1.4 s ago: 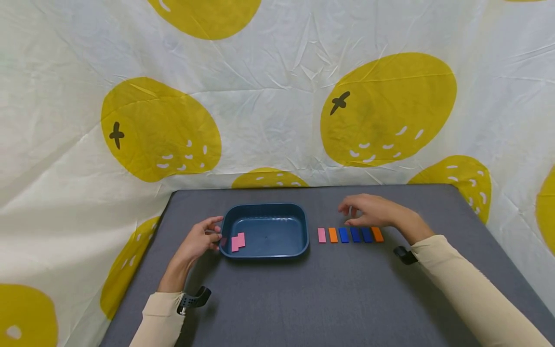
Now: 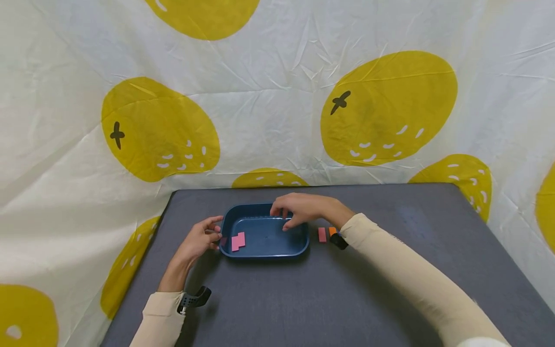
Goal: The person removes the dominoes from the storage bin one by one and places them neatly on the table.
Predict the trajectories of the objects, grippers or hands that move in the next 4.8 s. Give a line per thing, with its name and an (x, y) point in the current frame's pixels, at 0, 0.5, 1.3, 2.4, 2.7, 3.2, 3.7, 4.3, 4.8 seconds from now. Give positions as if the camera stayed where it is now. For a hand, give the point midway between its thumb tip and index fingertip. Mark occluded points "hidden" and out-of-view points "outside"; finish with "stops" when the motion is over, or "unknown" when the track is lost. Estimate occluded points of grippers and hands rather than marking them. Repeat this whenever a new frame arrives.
pink domino: (241, 238) (241, 238) (241, 238) (244, 242) (245, 240) (247, 240) (251, 235) (267, 230) (284, 225)
right hand: (283, 226) (266, 232) (249, 241) (247, 242) (250, 242) (251, 243) (256, 239) (272, 235) (288, 230)

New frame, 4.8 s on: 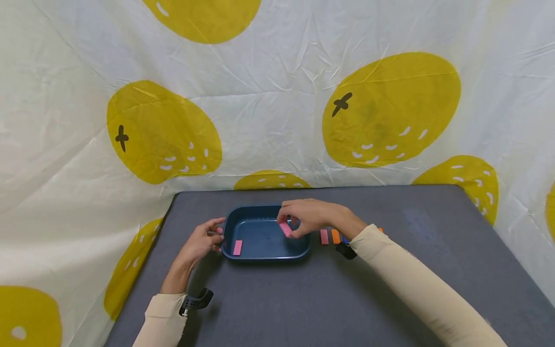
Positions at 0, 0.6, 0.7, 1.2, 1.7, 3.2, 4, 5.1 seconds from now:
pink domino: (285, 228) (309, 225) (314, 225) (337, 223) (359, 225) (392, 235) stops
right hand: (290, 233) (314, 229) (317, 228) (341, 227) (363, 228) (397, 237) (395, 238) (393, 231)

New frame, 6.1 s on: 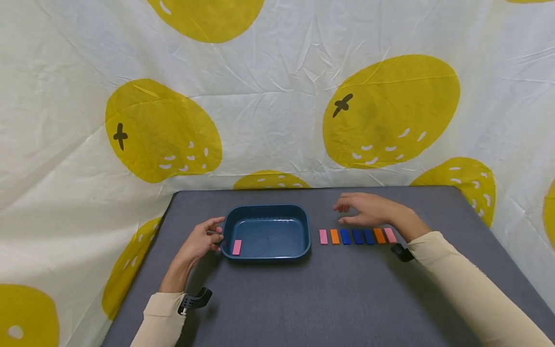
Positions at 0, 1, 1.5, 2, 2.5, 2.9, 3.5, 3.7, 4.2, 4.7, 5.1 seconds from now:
right hand: (343, 219) (304, 221) (283, 224) (271, 230) (258, 238) (252, 245) (242, 253) (241, 255) (247, 248) (250, 252) (252, 251)

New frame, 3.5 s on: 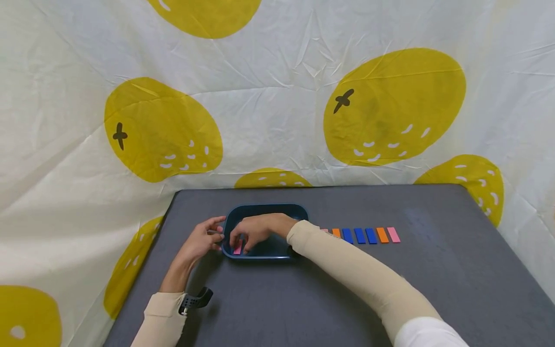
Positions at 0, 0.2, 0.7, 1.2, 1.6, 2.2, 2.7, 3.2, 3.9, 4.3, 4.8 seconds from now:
pink domino: (238, 249) (239, 248) (244, 247) (245, 248) (247, 247) (250, 243) (257, 237) (269, 230) (299, 226) (317, 222) (340, 220)
right hand: (242, 252) (242, 254) (247, 247) (251, 251) (252, 250) (255, 246) (262, 240) (274, 235) (304, 229) (322, 225) (345, 224)

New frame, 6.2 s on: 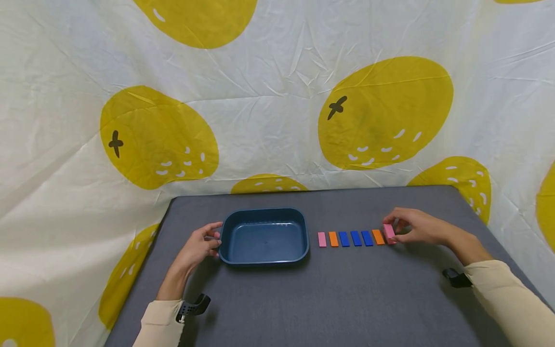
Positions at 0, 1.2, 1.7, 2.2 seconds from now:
pink domino: (388, 231) (399, 235) stops

